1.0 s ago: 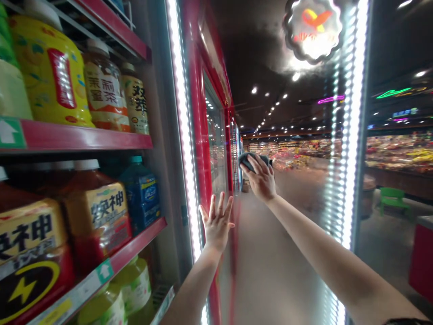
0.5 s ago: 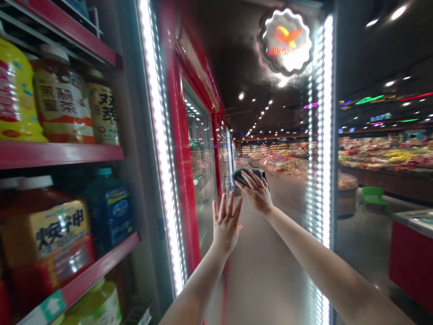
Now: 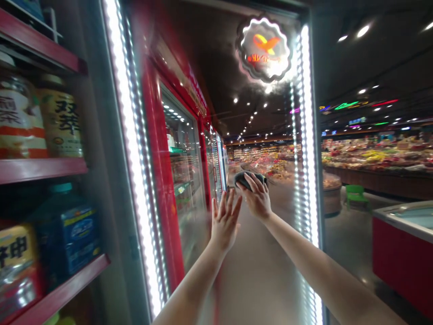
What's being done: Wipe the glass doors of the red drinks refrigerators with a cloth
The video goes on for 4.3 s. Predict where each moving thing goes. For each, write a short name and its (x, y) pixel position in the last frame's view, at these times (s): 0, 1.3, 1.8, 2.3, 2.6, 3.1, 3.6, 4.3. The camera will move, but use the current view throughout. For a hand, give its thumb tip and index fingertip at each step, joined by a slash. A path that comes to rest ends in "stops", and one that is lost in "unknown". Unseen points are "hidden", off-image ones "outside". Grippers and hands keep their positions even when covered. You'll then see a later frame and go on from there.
dark grey cleaning cloth: (250, 181) (293, 176) (300, 188) (304, 203) (289, 203) (279, 208) (274, 215) (255, 202)
left hand: (238, 223)/(242, 196) (265, 222)/(275, 196) (267, 222)/(276, 198) (265, 231)/(273, 206) (265, 237)/(271, 211) (256, 243)/(259, 217) (248, 255)/(249, 227) (220, 260)/(222, 232)
right hand: (245, 190)/(237, 181) (289, 183)/(284, 170) (297, 194)/(293, 182) (301, 208)/(297, 195) (287, 212)/(280, 200) (280, 218)/(268, 208) (273, 224)/(261, 215) (252, 214)/(242, 202)

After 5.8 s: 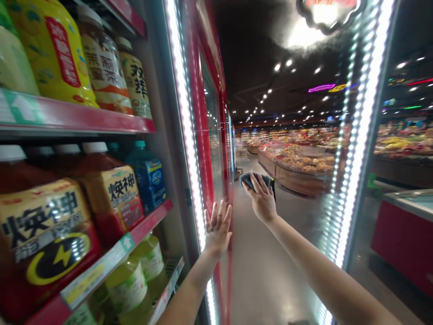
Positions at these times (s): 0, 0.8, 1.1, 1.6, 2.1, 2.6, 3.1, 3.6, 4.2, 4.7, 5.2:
dark grey cleaning cloth: (256, 182) (239, 183) (239, 186) (223, 186) (222, 196) (223, 204) (214, 203) (225, 202) (224, 207) (216, 209) (220, 210)
left hand: (230, 232)/(232, 207) (222, 236)/(221, 210) (218, 239)/(217, 212) unknown
right hand: (255, 193)/(242, 182) (234, 194)/(222, 187) (232, 197)/(220, 192) (216, 200)/(203, 197) (212, 210)/(200, 208) (213, 216)/(206, 216) (205, 214)/(192, 213) (218, 213)/(206, 211) (215, 218)/(204, 216) (208, 222)/(195, 221) (213, 224)/(202, 221)

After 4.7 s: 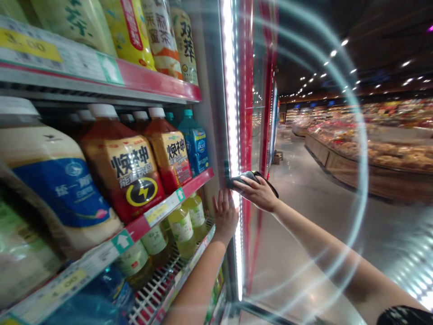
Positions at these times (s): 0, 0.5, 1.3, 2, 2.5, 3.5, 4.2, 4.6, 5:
dark grey cleaning cloth: (251, 181) (254, 184) (260, 193) (297, 197) (327, 198) (430, 189) outside outside outside
left hand: (235, 206)/(230, 190) (236, 215)/(234, 198) (239, 213)/(239, 195) (264, 205)/(264, 186) (286, 202)/(296, 186) (353, 216)/(381, 199) (372, 227)/(402, 209) (388, 227)/(425, 214) (395, 220)/outside
right hand: (242, 192)/(230, 189) (246, 195)/(236, 190) (249, 202)/(240, 198) (289, 200)/(278, 191) (321, 207)/(308, 193) (408, 204)/(405, 184) outside/(432, 209) outside outside

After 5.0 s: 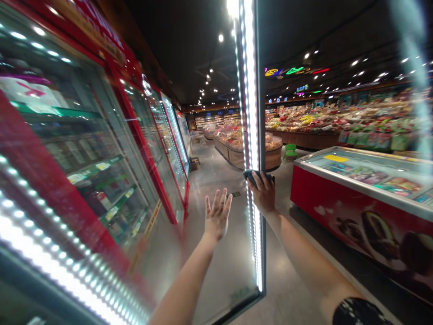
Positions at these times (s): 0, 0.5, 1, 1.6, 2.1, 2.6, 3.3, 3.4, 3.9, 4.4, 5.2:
dark grey cleaning cloth: (258, 178) (258, 191) (245, 200) (232, 213) (223, 209) (212, 211) (196, 224) (196, 218) (174, 221) (154, 233) (158, 235)
left hand: (223, 212)/(232, 196) (218, 230)/(228, 212) (216, 227)/(226, 211) (198, 242)/(209, 225) (172, 266)/(178, 246) (165, 267)/(178, 245) (163, 271)/(170, 250) (153, 282)/(159, 259) (144, 291)/(156, 266) (144, 291)/(156, 267) (161, 248)/(152, 234)
right hand: (252, 187)/(246, 179) (254, 200)/(245, 193) (245, 212)/(242, 201) (231, 219)/(226, 208) (221, 219)/(218, 207) (210, 222)/(205, 210) (198, 233)/(186, 224) (196, 228)/(188, 216) (178, 236)/(162, 226) (156, 250)/(138, 244) (195, 227)/(186, 216)

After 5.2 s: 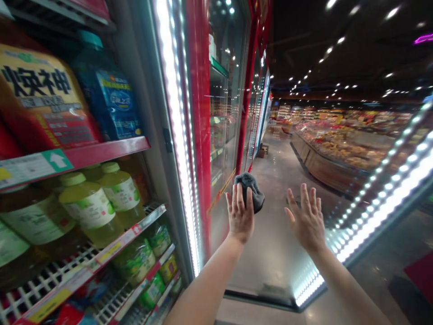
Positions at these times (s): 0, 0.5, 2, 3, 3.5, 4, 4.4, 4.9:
dark grey cleaning cloth: (249, 192) (241, 194) (200, 222) (204, 218) (217, 209) (255, 213) (273, 208) (297, 214)
left hand: (244, 205)/(249, 188) (239, 207)/(250, 195) (196, 232)/(203, 215) (204, 225)/(206, 210) (223, 218)/(219, 206) (251, 222)/(260, 213) (270, 219)/(280, 212) (290, 221)/(306, 218)
right hand: (286, 208)/(288, 191) (286, 212)/(291, 197) (286, 210)/(290, 195) (286, 213)/(289, 197) (286, 209)/(289, 194) (299, 244)/(296, 234) (299, 241)/(295, 233) (297, 244)/(295, 238)

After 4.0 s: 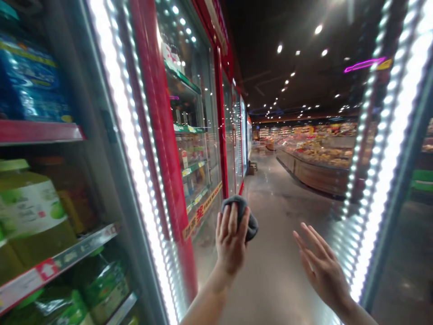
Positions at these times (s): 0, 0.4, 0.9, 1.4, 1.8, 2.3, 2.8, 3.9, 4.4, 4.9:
dark grey cleaning cloth: (239, 218) (260, 205) (291, 208) (304, 213) (302, 199) (342, 203) (370, 226) (347, 257) (315, 252) (265, 252)
left hand: (237, 233)/(243, 213) (261, 223)/(268, 207) (286, 222)/(302, 211) (296, 226)/(315, 216) (300, 213)/(314, 199) (336, 219)/(356, 205) (366, 241)/(385, 232) (346, 270)/(370, 263) (312, 265)/(332, 260) (272, 261)/(279, 253)
right hand: (306, 254)/(297, 237) (305, 250)/(296, 237) (306, 257)/(300, 246) (328, 259)/(314, 243) (347, 260)/(330, 245) (365, 269)/(347, 252) (393, 284)/(369, 267) (392, 294)/(373, 277) (352, 280)/(340, 266) (315, 283)/(304, 272)

